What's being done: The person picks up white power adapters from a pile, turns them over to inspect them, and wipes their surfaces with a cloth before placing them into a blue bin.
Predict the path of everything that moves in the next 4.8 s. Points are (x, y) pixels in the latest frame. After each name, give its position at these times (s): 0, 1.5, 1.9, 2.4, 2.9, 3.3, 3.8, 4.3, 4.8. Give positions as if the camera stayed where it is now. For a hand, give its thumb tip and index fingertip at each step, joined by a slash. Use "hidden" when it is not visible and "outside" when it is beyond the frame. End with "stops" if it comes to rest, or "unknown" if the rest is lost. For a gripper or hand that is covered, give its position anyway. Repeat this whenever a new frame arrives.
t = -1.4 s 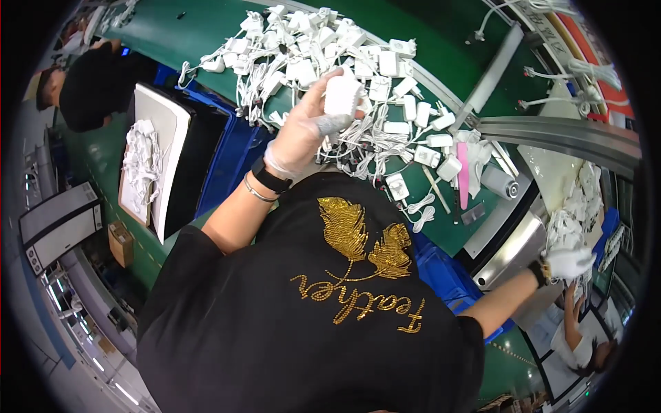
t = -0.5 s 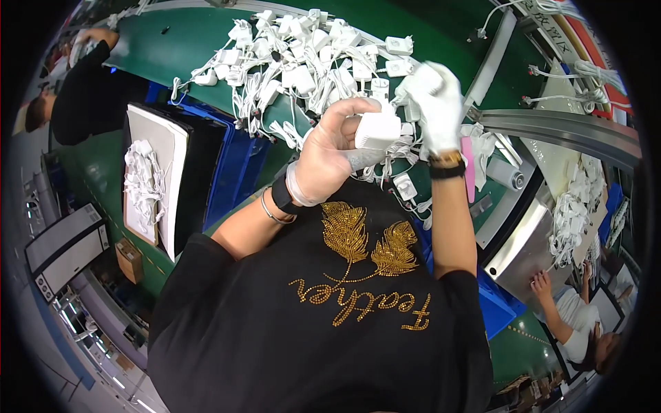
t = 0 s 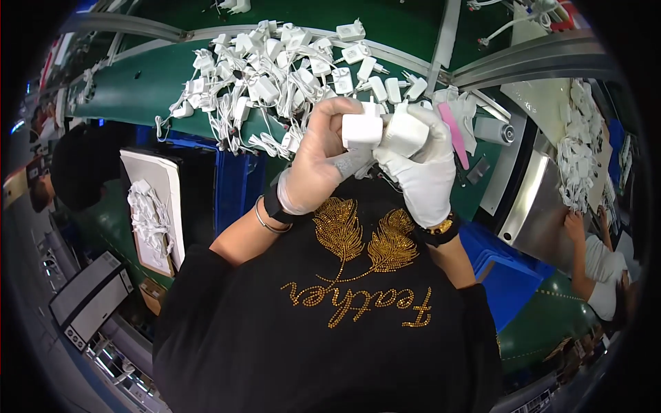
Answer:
white power adapter with cable: (362, 130) (435, 139) (452, 155) (477, 160) (511, 186) hidden hidden hidden hidden
white power adapter with cable: (406, 134) (455, 115) (442, 110) (463, 114) (521, 150) hidden hidden hidden hidden
white power adapter with cable: (350, 32) (350, 32) (354, 31) (340, 80) (322, 62) (290, 81) (311, 95) (283, 84) (330, 99)
left hand: (370, 159)/(356, 106) (357, 53)/(352, 23) (345, 38)/(342, 19) (336, 82)/(329, 73) (302, 64)/(323, 63) (289, 93)/(299, 74) (319, 111)/(310, 76) (305, 112)/(281, 61) (341, 130)/(321, 71)
right hand: (375, 149)/(408, 105) (469, 114)/(417, 98) (450, 125)/(419, 129) (470, 133)/(455, 145) (534, 173)/(523, 157) (601, 176)/(593, 171) (440, 107)/(441, 88) (376, 94)/(375, 84) (435, 87)/(418, 71)

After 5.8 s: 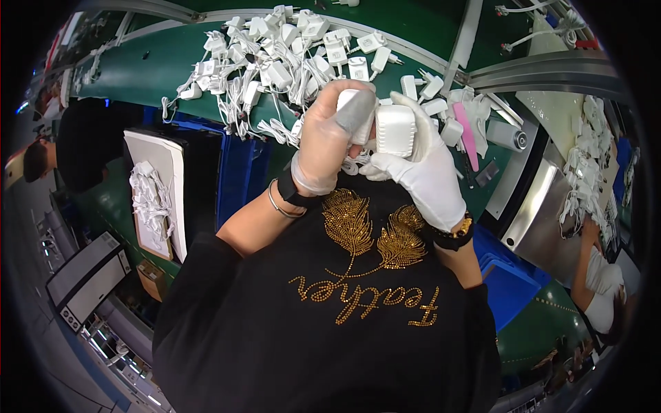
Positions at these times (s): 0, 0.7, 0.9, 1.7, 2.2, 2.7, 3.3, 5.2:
white power adapter with cable: (356, 114) (386, 129) (388, 132) (457, 112) (472, 125) (472, 124) (548, 138) hidden
white power adapter with cable: (396, 131) (425, 129) (428, 137) (487, 114) (465, 84) (458, 77) (597, 131) hidden
white power adapter with cable: hidden hidden hidden hidden hidden (385, 11) (394, 57) hidden
left hand: (369, 104)/(370, 91) (396, 137)/(396, 104) (408, 165)/(397, 99) (376, 22)/outside outside outside (339, 101)/(335, 69) (356, 106)/(355, 50)
right hand: (374, 157)/(390, 103) (389, 143)/(426, 99) (390, 153)/(425, 113) (513, 132)/(461, 81) (476, 102)/(435, 79) (466, 99)/(442, 95) (583, 153)/(556, 93) (412, 140)/(437, 88)

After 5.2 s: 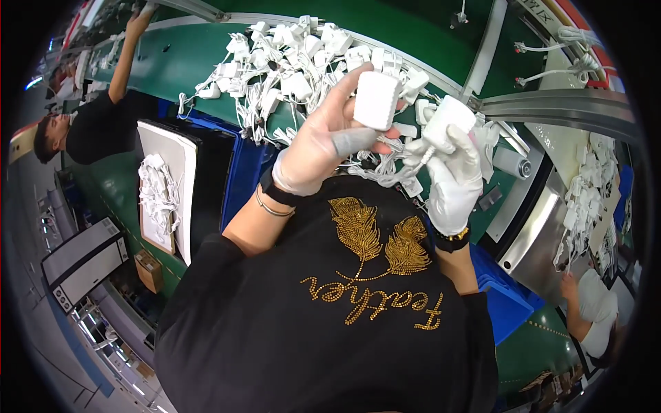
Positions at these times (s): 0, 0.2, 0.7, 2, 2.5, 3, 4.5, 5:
white power adapter with cable: (376, 100) (392, 122) (391, 148) (470, 161) (485, 172) (483, 183) (445, 174) (413, 155)
white power adapter with cable: (449, 124) (435, 131) (429, 153) (503, 166) (499, 147) (497, 153) (478, 178) (442, 151)
left hand: (378, 130)/(379, 73) (400, 160)/(395, 91) (396, 175)/(392, 121) (397, 161)/(417, 122) (393, 137)/(396, 130) (366, 120)/(378, 106) (459, 193)/(484, 142) (429, 148)/(449, 126)
right hand: (423, 164)/(452, 117) (417, 175)/(461, 109) (401, 173)/(435, 126) (513, 165)/(480, 111) (495, 151)/(462, 123) (500, 159)/(457, 137) (492, 182)/(447, 146) (462, 178)/(444, 162)

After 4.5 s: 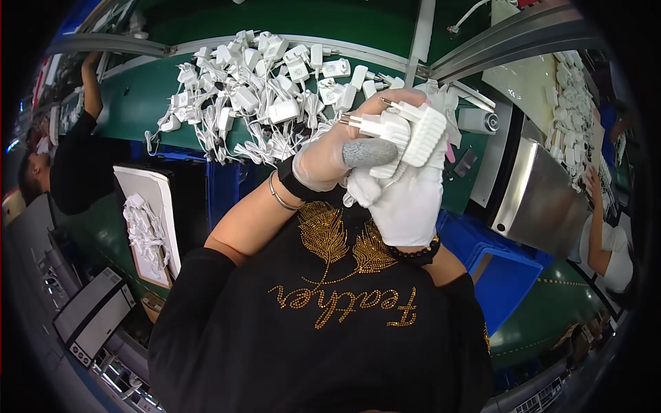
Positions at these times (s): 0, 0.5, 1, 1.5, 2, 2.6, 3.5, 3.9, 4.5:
white power adapter with cable: (387, 142) (350, 132) (352, 166) (356, 169) (354, 188) (353, 190) (471, 153) hidden hidden
white power adapter with cable: (424, 136) (380, 120) (387, 167) (382, 186) (384, 198) (382, 196) (464, 109) hidden hidden
white power adapter with cable: (282, 112) (282, 112) (282, 112) (282, 112) (282, 112) (282, 112) (282, 112) (287, 109) (298, 103)
flat pink tool: (450, 153) (450, 153) (437, 112) (418, 160) (433, 151) (435, 127) (425, 110) stops
left hand: (397, 153)/(421, 98) (358, 119)/(386, 95) (368, 149)/(392, 143) (382, 178)/(389, 174) (374, 186)/(394, 183) (363, 164)/(396, 176) (390, 188)/(394, 133) (303, 125)/(300, 98) (316, 131)/(293, 78)
right hand: (446, 139)/(384, 114) (413, 144)/(395, 134) (436, 123)/(441, 106) (405, 165)/(397, 126) (425, 169)/(417, 131) (435, 138)/(430, 114) (500, 163)/(457, 102) (593, 177)/(589, 160) (482, 91)/(490, 77)

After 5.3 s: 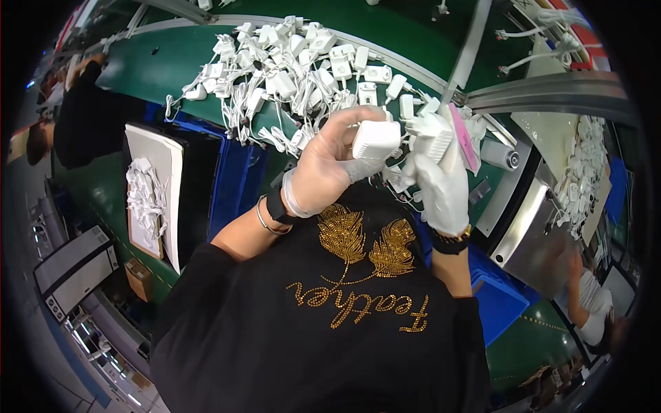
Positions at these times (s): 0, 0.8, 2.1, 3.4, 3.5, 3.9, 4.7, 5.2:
white power adapter with cable: (376, 139) (393, 158) (414, 155) (467, 129) (474, 143) (476, 155) (485, 169) hidden
white power adapter with cable: (432, 137) (427, 165) hidden (494, 138) (501, 141) (489, 128) (502, 145) hidden
white power adapter with cable: hidden hidden hidden (436, 18) (436, 18) (424, 28) (341, 86) (365, 109)
left hand: (381, 168)/(378, 117) (411, 188)/(407, 106) (412, 168)/(424, 115) (426, 51)/(434, 29) (418, 25)/(429, 10) (406, 26)/(418, 17) (329, 95)/(341, 80) (365, 137)/(366, 93)
right hand: (416, 152)/(432, 113) (396, 182)/(427, 145) (447, 154)/(458, 121) (511, 150)/(467, 106) (517, 146)/(476, 103) (484, 137)/(458, 112) (510, 173)/(483, 158) (601, 218)/(599, 217)

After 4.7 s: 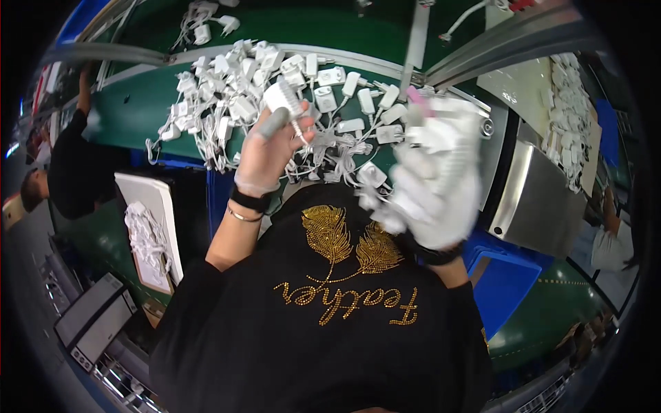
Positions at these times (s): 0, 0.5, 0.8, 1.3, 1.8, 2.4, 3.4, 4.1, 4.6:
white power adapter with cable: (283, 101) (306, 119) (323, 117) (306, 128) (302, 131) (295, 144) (378, 129) (367, 156) (374, 155)
white power adapter with cable: (366, 101) (366, 101) (366, 101) (365, 115) (365, 137) (389, 143) (413, 104) (398, 130) (406, 134)
left hand: (278, 112)/(290, 93) (318, 144)/(313, 100) (339, 153)/(321, 91) (331, 156)/(313, 101) (326, 158)/(307, 105) (314, 156)/(313, 115) (346, 180)/(356, 142) (374, 132)/(382, 89) (362, 88)/(385, 97)
right hand: (473, 144)/(434, 137) (598, 168)/(596, 167) (552, 131)/(557, 127) (352, 86)/(354, 63) (344, 160)/(365, 110) (354, 165)/(391, 103) (444, 116)/(377, 87) (420, 132)/(371, 107) (431, 132)/(373, 120)

